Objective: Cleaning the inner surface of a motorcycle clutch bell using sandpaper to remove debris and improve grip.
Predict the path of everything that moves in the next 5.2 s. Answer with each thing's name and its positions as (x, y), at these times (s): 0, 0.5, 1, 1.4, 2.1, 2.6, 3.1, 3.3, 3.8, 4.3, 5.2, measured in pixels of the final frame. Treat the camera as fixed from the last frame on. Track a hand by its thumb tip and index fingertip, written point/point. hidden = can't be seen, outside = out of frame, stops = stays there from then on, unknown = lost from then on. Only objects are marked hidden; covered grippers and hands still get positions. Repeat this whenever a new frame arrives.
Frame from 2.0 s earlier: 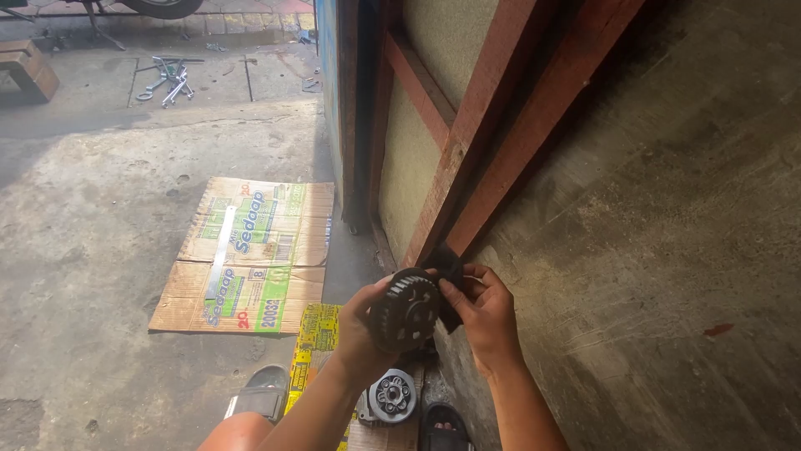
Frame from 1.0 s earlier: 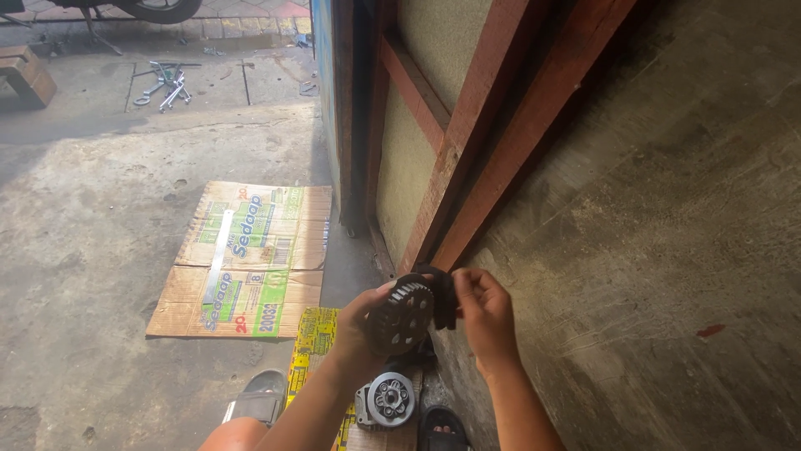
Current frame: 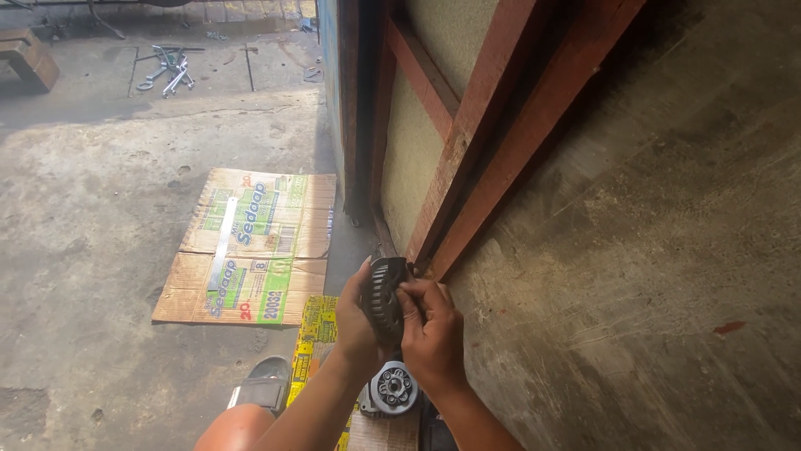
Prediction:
spoked clutch pressure plate: (386, 301) (366, 295) (383, 297) (385, 285) (394, 289) (438, 298) (407, 308) (395, 309) (414, 318) (435, 313) (409, 329)
black sandpaper piece: (403, 291) (384, 288) (408, 283) (373, 305) (394, 309) (445, 302) (405, 319) (398, 312) (493, 276) (466, 310) (439, 332)
left hand: (366, 263)/(399, 271) (343, 258)/(373, 258) (365, 265)/(401, 250) (362, 259)/(389, 257) (382, 256)/(400, 258) (422, 267)/(460, 267) (395, 286)/(429, 286) (387, 284)/(426, 281) (405, 306)/(438, 311) (421, 289)/(417, 294) (371, 279)/(416, 301)
right hand: (402, 296)/(401, 288) (385, 308)/(383, 308) (419, 294)/(412, 267) (396, 329)/(383, 312) (409, 318)/(407, 308) (461, 319)/(460, 290) (414, 341)/(414, 295) (409, 332)/(406, 290) (508, 287)/(498, 318) (438, 318)/(454, 302) (424, 329)/(431, 308)

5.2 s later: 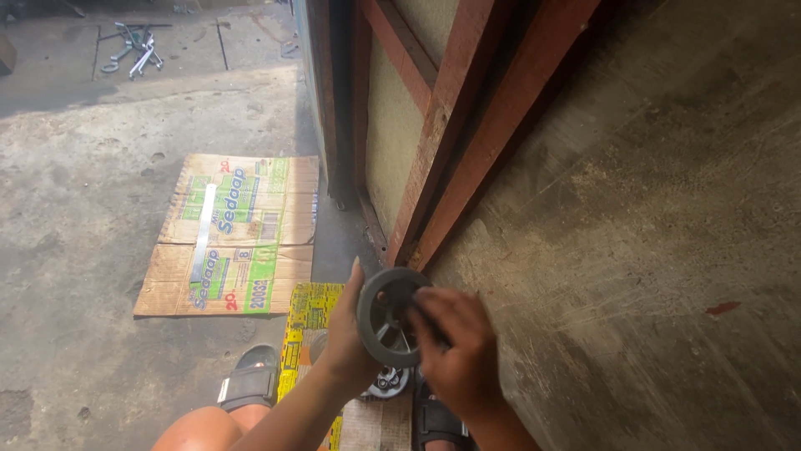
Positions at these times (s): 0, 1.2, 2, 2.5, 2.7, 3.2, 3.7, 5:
spoked clutch pressure plate: (396, 317) (398, 313) (375, 295) (385, 317) (389, 327) (370, 320) (349, 286) (373, 317)
black sandpaper piece: (425, 319) (423, 291) (380, 327) (435, 277) (405, 296) (378, 311) (346, 329) (374, 308)
left hand: (355, 266)/(402, 288) (383, 275)/(409, 289) (344, 260)/(382, 279) (358, 268)/(385, 297) (375, 281)/(409, 304) (364, 276)/(394, 294) (315, 257)/(363, 272) (359, 263)/(400, 296)
right hand: (410, 316)/(417, 295) (424, 307)/(429, 273) (378, 356)/(360, 339) (453, 288)/(445, 266) (413, 297)/(411, 271) (370, 316)/(361, 281) (357, 356)/(336, 343) (386, 307)/(369, 288)

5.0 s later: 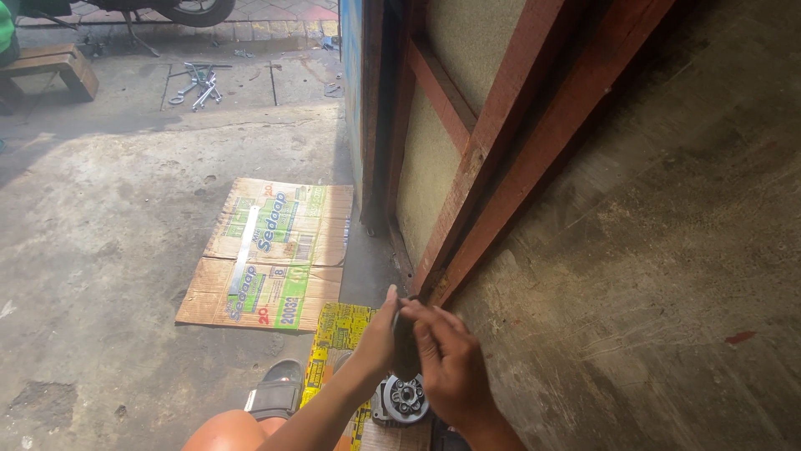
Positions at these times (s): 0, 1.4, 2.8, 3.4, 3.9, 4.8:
spoked clutch pressure plate: (404, 338) (374, 317) (386, 326) (405, 335) (402, 332) (371, 369)
black sandpaper piece: (408, 328) (424, 323) (428, 329) (436, 335) (427, 325) (382, 354)
left hand: (394, 286)/(430, 320) (335, 278)/(381, 279) (352, 301)/(386, 282) (401, 347)/(424, 302) (395, 329)/(417, 298) (379, 312)/(412, 327)
right hand: (420, 327)/(404, 309) (448, 342)/(422, 289) (432, 318)/(431, 305) (392, 343)/(408, 322) (413, 336)/(407, 335) (384, 343)/(385, 295)

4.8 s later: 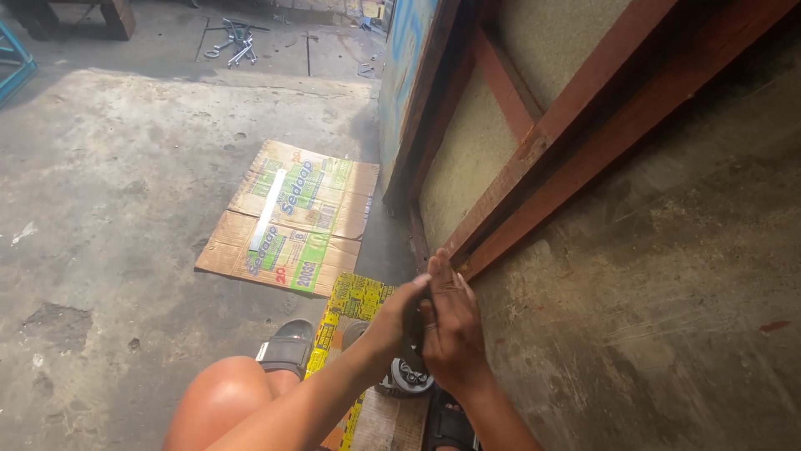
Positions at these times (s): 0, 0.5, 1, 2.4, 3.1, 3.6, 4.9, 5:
spoked clutch pressure plate: (417, 323) (398, 302) (406, 326) (344, 414) (359, 392) (359, 392) hidden hidden
black sandpaper piece: (424, 313) (414, 330) hidden hidden hidden hidden (486, 249) (483, 244)
silver clutch hub with round rim: (412, 372) (412, 372) (412, 372) (412, 372) (411, 371) (417, 363) (423, 274) (423, 274)
left hand: (427, 273)/(453, 294) (373, 255)/(401, 278) (415, 256)/(394, 251) (430, 248)/(429, 253) (439, 243)/(439, 249) (432, 234)/(434, 240) (393, 240)/(433, 235) (420, 251)/(433, 232)
right hand: (427, 303)/(434, 260) (403, 329)/(398, 307) (424, 324)/(411, 325) (359, 427)/(348, 428) (391, 402)/(414, 349) (396, 382)/(430, 344) (480, 270)/(491, 264) (480, 263)/(490, 250)

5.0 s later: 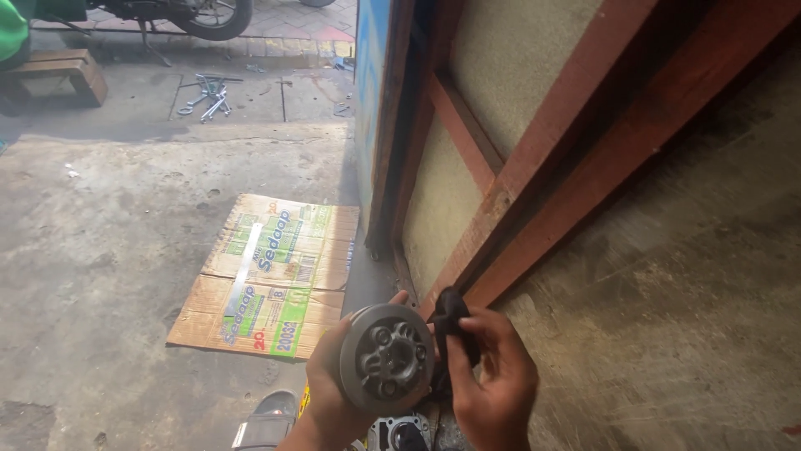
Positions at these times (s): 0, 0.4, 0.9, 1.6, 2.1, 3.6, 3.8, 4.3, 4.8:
black sandpaper piece: (451, 319) (432, 356) (392, 341) (423, 338) (440, 324) (337, 371) (328, 368) (324, 371) (292, 384)
silver clutch hub with round rim: (388, 358) (382, 373) (382, 364) (386, 374) (373, 364) (342, 341) (344, 340) (314, 348) (281, 361)
left hand: (383, 330)/(401, 300) (355, 351)/(416, 305) (369, 323)/(394, 295) (359, 327)/(413, 311) (336, 309)/(405, 297) (306, 318)/(338, 324) (310, 328)/(334, 309) (277, 327)/(321, 329) (248, 333)/(289, 334)
right hand: (450, 342)/(458, 327) (417, 350)/(421, 331) (380, 336)/(386, 333) (410, 330)/(407, 331) (453, 319)/(453, 310) (336, 385)/(333, 366) (330, 381)/(328, 362) (327, 376)/(323, 368) (296, 394)/(290, 383)

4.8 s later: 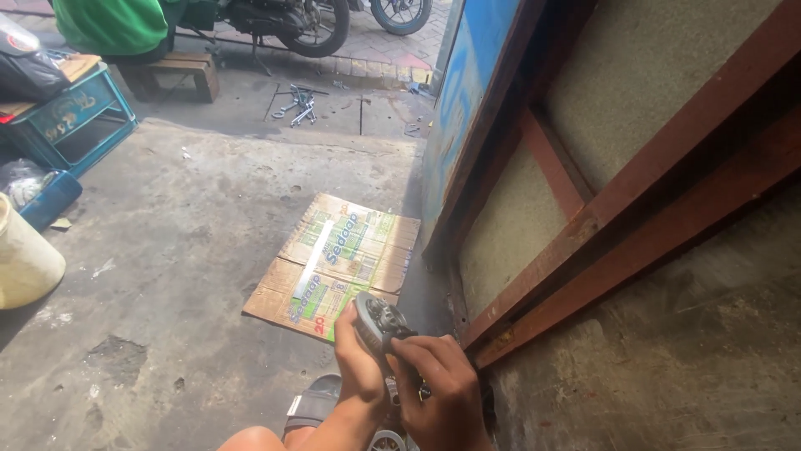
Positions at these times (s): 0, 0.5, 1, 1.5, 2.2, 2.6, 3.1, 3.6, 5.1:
black sandpaper piece: (394, 347) (428, 351) (446, 344) (464, 347) (459, 341) (455, 344) (408, 375) (439, 329) (343, 364)
silver clutch hub with round rim: (382, 328) (418, 370) (426, 368) (432, 374) (425, 368) (412, 347) (385, 321) (392, 325) (345, 335)
left hand: (347, 303)/(381, 311) (406, 351)/(428, 321) (403, 327)/(446, 310) (453, 397)/(444, 317) (409, 333)/(441, 311) (373, 307)/(420, 297) (341, 306)/(395, 297) (349, 303)/(396, 296) (308, 325)/(326, 308)
right hand: (396, 355)/(393, 345) (431, 333)/(425, 319) (440, 347)/(434, 345) (460, 344)/(453, 350) (453, 338)/(442, 330) (449, 335)/(440, 328) (409, 374)/(406, 383) (442, 347)/(437, 343) (341, 383)/(346, 346)

